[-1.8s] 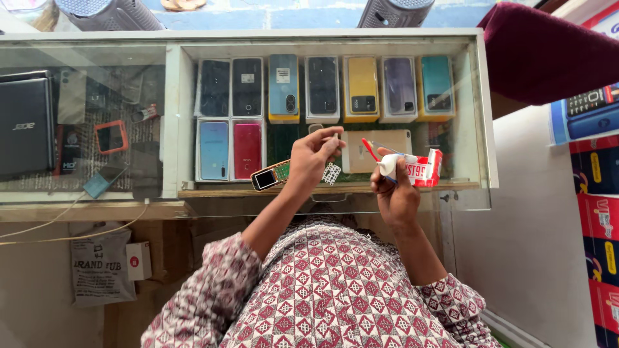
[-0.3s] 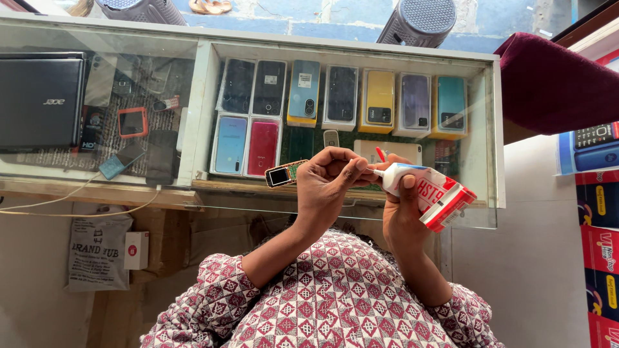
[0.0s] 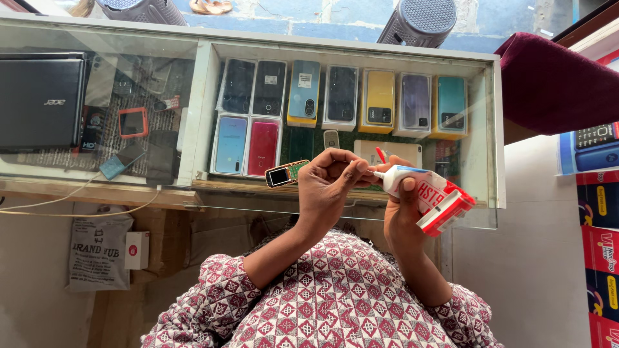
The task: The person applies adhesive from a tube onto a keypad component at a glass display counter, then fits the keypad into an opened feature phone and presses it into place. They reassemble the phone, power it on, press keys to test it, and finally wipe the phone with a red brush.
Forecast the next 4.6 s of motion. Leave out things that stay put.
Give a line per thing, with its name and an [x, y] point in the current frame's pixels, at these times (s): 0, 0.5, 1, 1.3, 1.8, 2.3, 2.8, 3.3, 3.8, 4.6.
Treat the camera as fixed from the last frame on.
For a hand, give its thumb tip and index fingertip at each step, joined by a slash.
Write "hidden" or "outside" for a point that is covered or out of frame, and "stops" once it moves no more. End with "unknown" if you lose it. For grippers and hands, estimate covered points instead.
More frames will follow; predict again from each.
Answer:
red and white adhesive tube: [430, 195] [426, 198] [423, 186] [416, 181] [424, 168] [421, 159] stops
opened orange feature phone: [287, 174] [287, 174] [287, 174] [287, 174] [289, 171] [289, 173] [280, 176] [290, 176] [301, 184] [293, 178]
white keypad membrane: [342, 177] [342, 177] [342, 177] [342, 177] [342, 177] [342, 177] [342, 177] [348, 211] [370, 190] [337, 203]
left hand: [358, 163]/[361, 162] [359, 162]/[363, 162] [361, 174]/[367, 168] [318, 181]/[319, 175] [290, 187]/[278, 147] [292, 181]/[288, 154] [286, 185]/[277, 161] [303, 186]/[294, 166] [291, 175]/[305, 174] [299, 192]/[298, 175]
right hand: [411, 182]/[398, 160] [404, 187]/[398, 160] [410, 167]/[408, 161] [421, 178]/[427, 162] [425, 157]/[436, 154] [377, 174]/[377, 164] [348, 185]/[341, 169] [349, 213]/[348, 198] [371, 189]/[373, 187] [345, 206]/[346, 203]

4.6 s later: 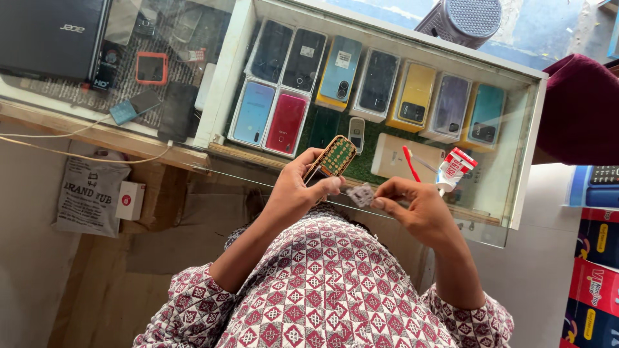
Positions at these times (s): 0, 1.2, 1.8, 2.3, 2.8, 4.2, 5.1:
opened orange feature phone: [330, 163] [336, 157] [351, 179] [355, 200] [354, 202] [360, 205] [358, 213]
white keypad membrane: [361, 195] [361, 185] [411, 172] [379, 195] [370, 199] [375, 205] [372, 210]
left hand: [336, 180]/[336, 162] [350, 180]/[340, 155] [342, 177]/[355, 171] [338, 191]/[368, 191] [347, 198]/[367, 198] [359, 204]/[371, 201] [351, 209]/[369, 206]
right hand: [377, 203]/[377, 200] [375, 187]/[377, 183] [428, 165]/[429, 160] [391, 190]/[392, 178] [383, 191]/[385, 181] [387, 195]/[390, 187] [386, 200]/[389, 192]

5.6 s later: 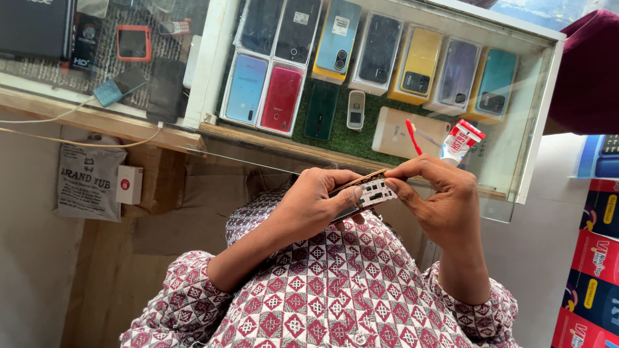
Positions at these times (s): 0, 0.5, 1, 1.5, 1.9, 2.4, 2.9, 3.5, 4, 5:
white keypad membrane: [375, 192] [375, 191] [374, 189] [377, 187] [379, 189] [376, 193] [376, 192] [375, 190] [371, 183] [372, 177]
right hand: [389, 181]/[392, 171] [387, 179]/[393, 170] [386, 177]/[395, 163] [406, 178]/[396, 170] [404, 184]/[396, 177] [399, 189]/[394, 182] [399, 187]/[394, 180] [392, 182]/[387, 173] [385, 175]/[379, 172] [394, 176]/[387, 160]

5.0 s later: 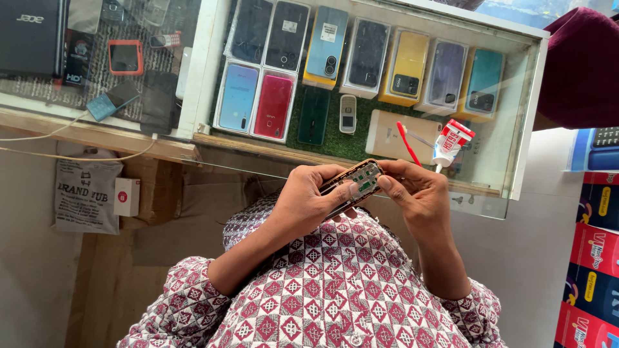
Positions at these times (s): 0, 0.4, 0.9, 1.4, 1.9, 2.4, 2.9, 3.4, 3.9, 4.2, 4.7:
opened orange feature phone: [350, 188] [350, 188] [347, 186] [349, 185] [350, 185] [350, 185] [347, 182] [345, 187] [331, 182] [342, 144] [346, 118]
white keypad membrane: [363, 181] [363, 180] [360, 178] [363, 178] [364, 178] [362, 179] [358, 178] [354, 187] [345, 185] [355, 154] [352, 135]
left hand: [355, 187]/[360, 184] [353, 186]/[360, 183] [351, 186]/[359, 182] [353, 186]/[359, 178] [353, 185]/[359, 177] [354, 185]/[358, 180] [351, 184]/[354, 184] [350, 188]/[348, 193] [341, 183]/[336, 187] [337, 119]/[341, 133] [356, 130]/[357, 124]
right hand: [384, 179]/[378, 163] [395, 174]/[379, 164] [390, 175]/[379, 162] [387, 182]/[381, 163] [386, 180]/[381, 164] [378, 179]/[372, 166] [363, 180]/[357, 170] [364, 175]/[354, 179] [352, 176]/[344, 179] [368, 146]/[356, 147] [367, 140]/[357, 135]

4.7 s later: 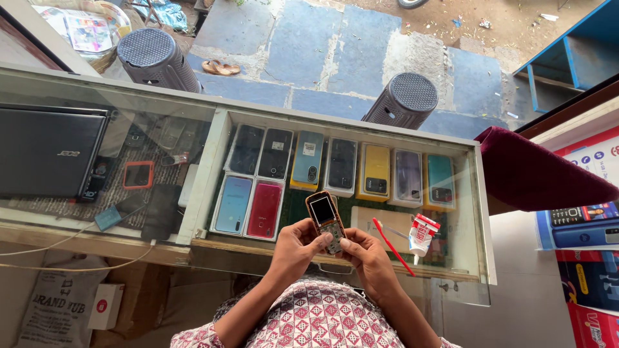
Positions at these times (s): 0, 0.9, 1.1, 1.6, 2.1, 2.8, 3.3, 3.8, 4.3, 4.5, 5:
opened orange feature phone: [326, 222] [337, 248] [336, 248] [337, 253] [337, 259] stops
white keypad membrane: [332, 237] [339, 269] [339, 269] [338, 274] [338, 280] [336, 284] stops
left hand: [334, 234]/[334, 228] [335, 267]/[338, 255] [332, 267]/[336, 256] [331, 270]/[337, 260] [330, 276]/[337, 267] [329, 278]/[336, 269] [332, 277]/[336, 268] [331, 278]/[335, 270] stops
right hand: [345, 239]/[337, 235] [350, 261]/[346, 259] [351, 261]/[346, 258] [350, 269]/[347, 263] [354, 274]/[346, 269] [346, 277]/[345, 273] stops

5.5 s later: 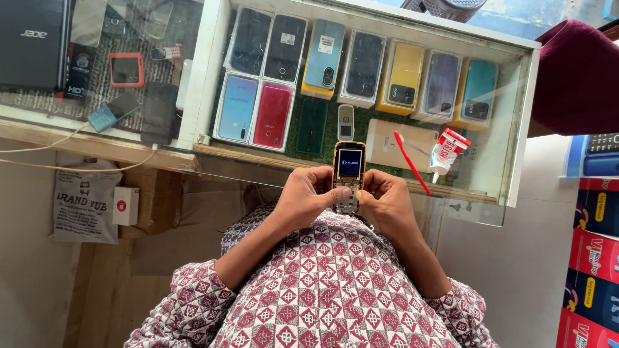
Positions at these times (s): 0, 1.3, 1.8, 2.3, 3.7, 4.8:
opened orange feature phone: [348, 176] [351, 183] [378, 169] [396, 178] [264, 139] [264, 123]
white keypad membrane: [346, 198] [347, 202] [378, 188] [400, 197] [264, 161] [266, 143]
left hand: [348, 193]/[347, 188] [348, 198]/[349, 191] [378, 183]/[373, 185] [401, 191]/[398, 187] [258, 152]/[266, 148] [261, 131]/[269, 130]
right hand: [358, 193]/[358, 190] [405, 90]/[411, 89] unknown

